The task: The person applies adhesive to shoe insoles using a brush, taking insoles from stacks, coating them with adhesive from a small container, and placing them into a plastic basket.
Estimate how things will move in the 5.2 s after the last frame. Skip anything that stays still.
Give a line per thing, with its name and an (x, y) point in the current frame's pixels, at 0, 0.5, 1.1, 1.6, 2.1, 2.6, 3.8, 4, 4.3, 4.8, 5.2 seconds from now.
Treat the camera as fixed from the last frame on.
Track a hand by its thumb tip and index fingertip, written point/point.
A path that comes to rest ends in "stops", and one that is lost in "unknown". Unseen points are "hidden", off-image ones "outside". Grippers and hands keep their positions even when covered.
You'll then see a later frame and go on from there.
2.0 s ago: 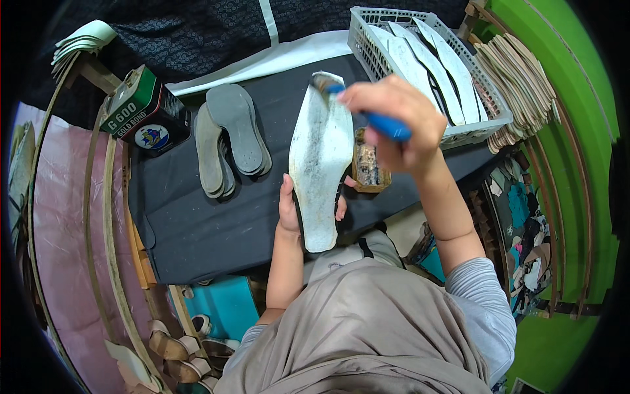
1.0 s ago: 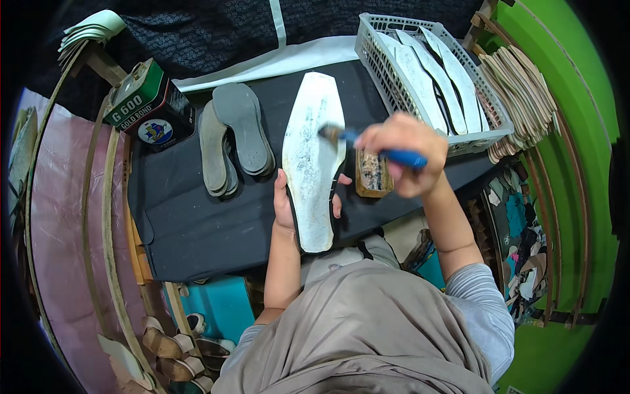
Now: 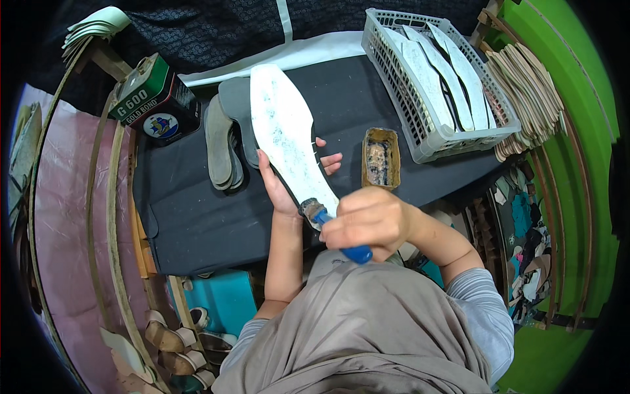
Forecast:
blue-handled glue brush: (335, 230) (347, 234) (349, 200) (356, 195) (367, 187) (410, 70) (378, 170) stops
white insole: (290, 146) (276, 141) (293, 139) (298, 145) (309, 147) (323, 149) (363, 94) (439, 38) (414, 47) (406, 47) (417, 53)
left hand: (256, 152)/(306, 128) (240, 151)/(287, 120) (253, 148)/(301, 115) (262, 154)/(304, 126) (268, 158)/(315, 134) (276, 161)/(332, 145) (339, 138)/(330, 106) (334, 141)/(305, 107) (317, 161)/(306, 128) (325, 180)/(328, 148) (424, 185)/(431, 141)
right hand: (349, 242)/(334, 237) (361, 242)/(347, 243) (357, 210)/(347, 202) (371, 195)/(354, 188) (384, 188)/(366, 181) (415, 88)/(414, 69) (393, 167)/(415, 99) (441, 88)/(462, 52) (416, 71)/(430, 60) (403, 63)/(416, 60) (508, 79)/(512, 66)

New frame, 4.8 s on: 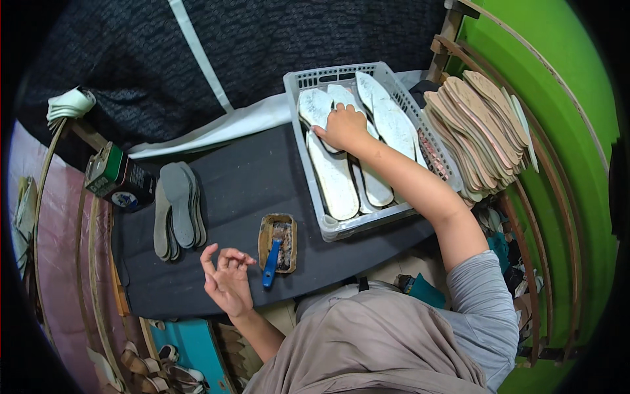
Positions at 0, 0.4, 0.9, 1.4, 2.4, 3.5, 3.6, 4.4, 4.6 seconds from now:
blue-handled glue brush: (273, 256) (273, 256) (273, 256) (273, 256) (273, 256) (247, 256) (239, 256) (220, 239) (214, 271)
tan insole: (475, 111) (475, 111) (472, 112) (461, 103) (178, 247) (235, 240) stops
left hand: (203, 275)/(213, 246) (235, 301)/(247, 263) (318, 239)/(345, 219) (303, 258)/(327, 238) (158, 265)/(190, 249) (207, 248)/(244, 250) stops
right hand: (315, 133)/(335, 124) (424, 133)/(432, 113) (490, 143)/(502, 134) (479, 154)/(500, 130) (260, 299)/(240, 256) (257, 274)/(244, 268) (249, 273)/(237, 265) (228, 266)/(215, 258) (232, 285)/(214, 279)

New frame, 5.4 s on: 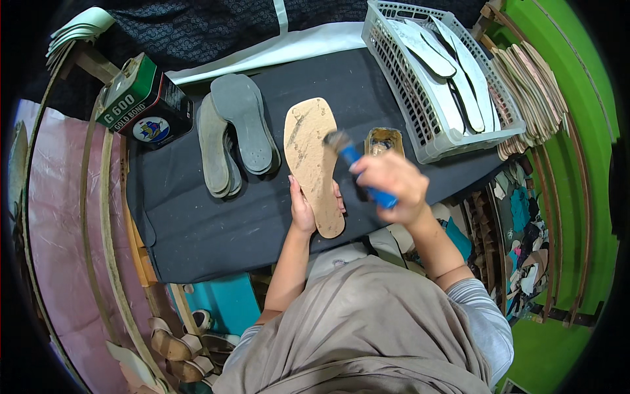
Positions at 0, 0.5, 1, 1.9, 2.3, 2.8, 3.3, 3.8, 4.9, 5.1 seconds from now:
blue-handled glue brush: (359, 167) (342, 206) (343, 203) (355, 233) (363, 228) (403, 102) (385, 170) (391, 167) stops
tan insole: (313, 165) (304, 161) (299, 161) (286, 148) (285, 147) (322, 159) (320, 151) (355, 130) (404, 40) (420, 45)
left hand: (282, 176)/(327, 171) (274, 178)/(320, 167) (271, 180)/(307, 162) (260, 158)/(301, 143) (260, 159)/(302, 144) (287, 164)/(336, 157) (288, 156)/(337, 152) (328, 156)/(370, 131) (363, 201)/(365, 180) (365, 212)/(364, 185)
right hand: (369, 198)/(357, 185) (362, 218)/(343, 210) (359, 221)/(342, 212) (370, 241)/(359, 239) (378, 235)/(364, 233) (412, 121)/(405, 100) (399, 184)/(386, 176) (396, 204)/(420, 138) (404, 65)/(417, 53) (433, 62)/(443, 51)

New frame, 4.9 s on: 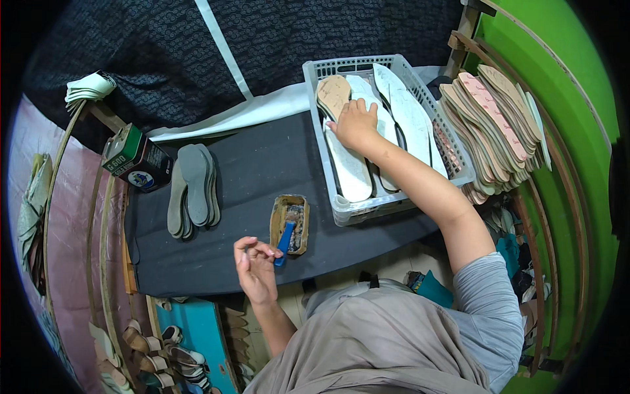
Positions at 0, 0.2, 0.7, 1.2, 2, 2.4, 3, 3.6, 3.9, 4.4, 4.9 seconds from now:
blue-handled glue brush: (286, 236) (286, 236) (286, 236) (286, 236) (286, 236) (286, 236) (276, 233) (294, 220) (254, 227) (246, 179) (240, 180)
pink printed insole: (492, 113) (492, 113) (492, 113) (494, 112) (216, 252) (208, 207) (252, 198) (251, 200) (255, 201) (264, 211) (269, 212)
left hand: (243, 255)/(252, 239) (231, 262)/(238, 243) (263, 260)/(273, 241) (280, 261)/(293, 244) (206, 263)/(207, 228) (180, 216)/(214, 200) (231, 191)/(256, 190) (227, 194)/(254, 190) (226, 195)/(258, 194) (234, 201)/(266, 204) (237, 205)/(268, 211)
right hand: (331, 126)/(350, 110) (348, 120)/(370, 103) (511, 149)/(524, 137) (503, 146)/(522, 130) (288, 290)/(262, 248) (278, 272)/(262, 254) (290, 245)/(273, 229) (293, 224)/(299, 216) (258, 250)/(252, 237) (262, 201)/(238, 183) (249, 199)/(232, 185)

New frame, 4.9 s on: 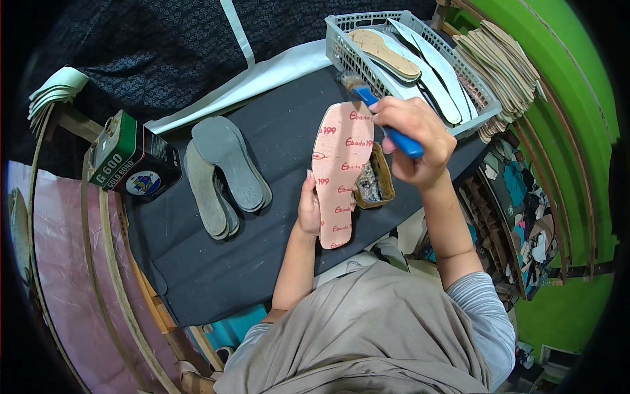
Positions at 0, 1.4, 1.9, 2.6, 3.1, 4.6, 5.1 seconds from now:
blue-handled glue brush: (382, 116) (369, 184) (353, 168) (346, 221) (355, 205) (377, 186) (377, 186)
pink printed insole: (341, 170) (314, 166) (307, 164) (305, 163) (314, 165) (410, 58) (391, 45)
left hand: (302, 171)/(344, 168) (280, 166)/(320, 152) (275, 165)/(313, 152) (273, 163)/(308, 149) (281, 163)/(316, 150) (336, 146)/(333, 117) (322, 187)/(326, 160)
right hand: (380, 141)/(377, 122) (377, 195)/(372, 183) (366, 183)/(356, 173) (360, 237)/(350, 234) (371, 220)/(361, 214) (433, 101)/(439, 71) (399, 63)/(408, 58)

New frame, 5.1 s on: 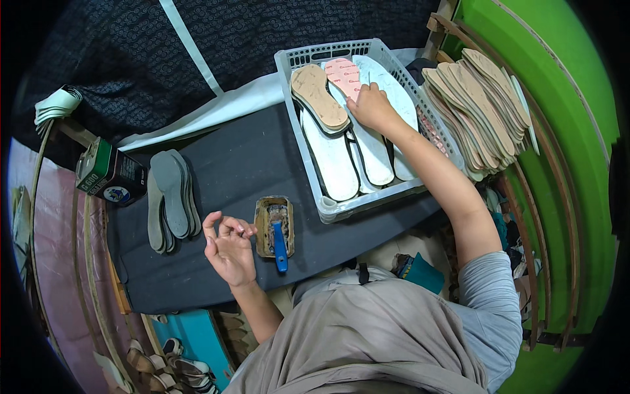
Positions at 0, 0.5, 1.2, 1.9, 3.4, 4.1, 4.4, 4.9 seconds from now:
blue-handled glue brush: (279, 239) (279, 239) (279, 239) (279, 239) (279, 238) (220, 220) (218, 237) (231, 221)
tan insole: (479, 102) (479, 102) (470, 94) (250, 172) (227, 224) (232, 230) stops
left hand: (205, 237)/(218, 213) (216, 245)/(227, 217) (244, 232)/(264, 211) (204, 238)/(222, 194) (196, 214)/(231, 210) (200, 217)/(237, 220) (198, 216)/(236, 215) (199, 218)/(236, 220)
right hand: (349, 103)/(365, 95) (354, 99)/(370, 92) (481, 124)/(497, 113) (297, 223)/(303, 175) (275, 240)/(280, 233) (214, 237)/(215, 225) (213, 253)/(211, 240) (221, 245)/(223, 233)

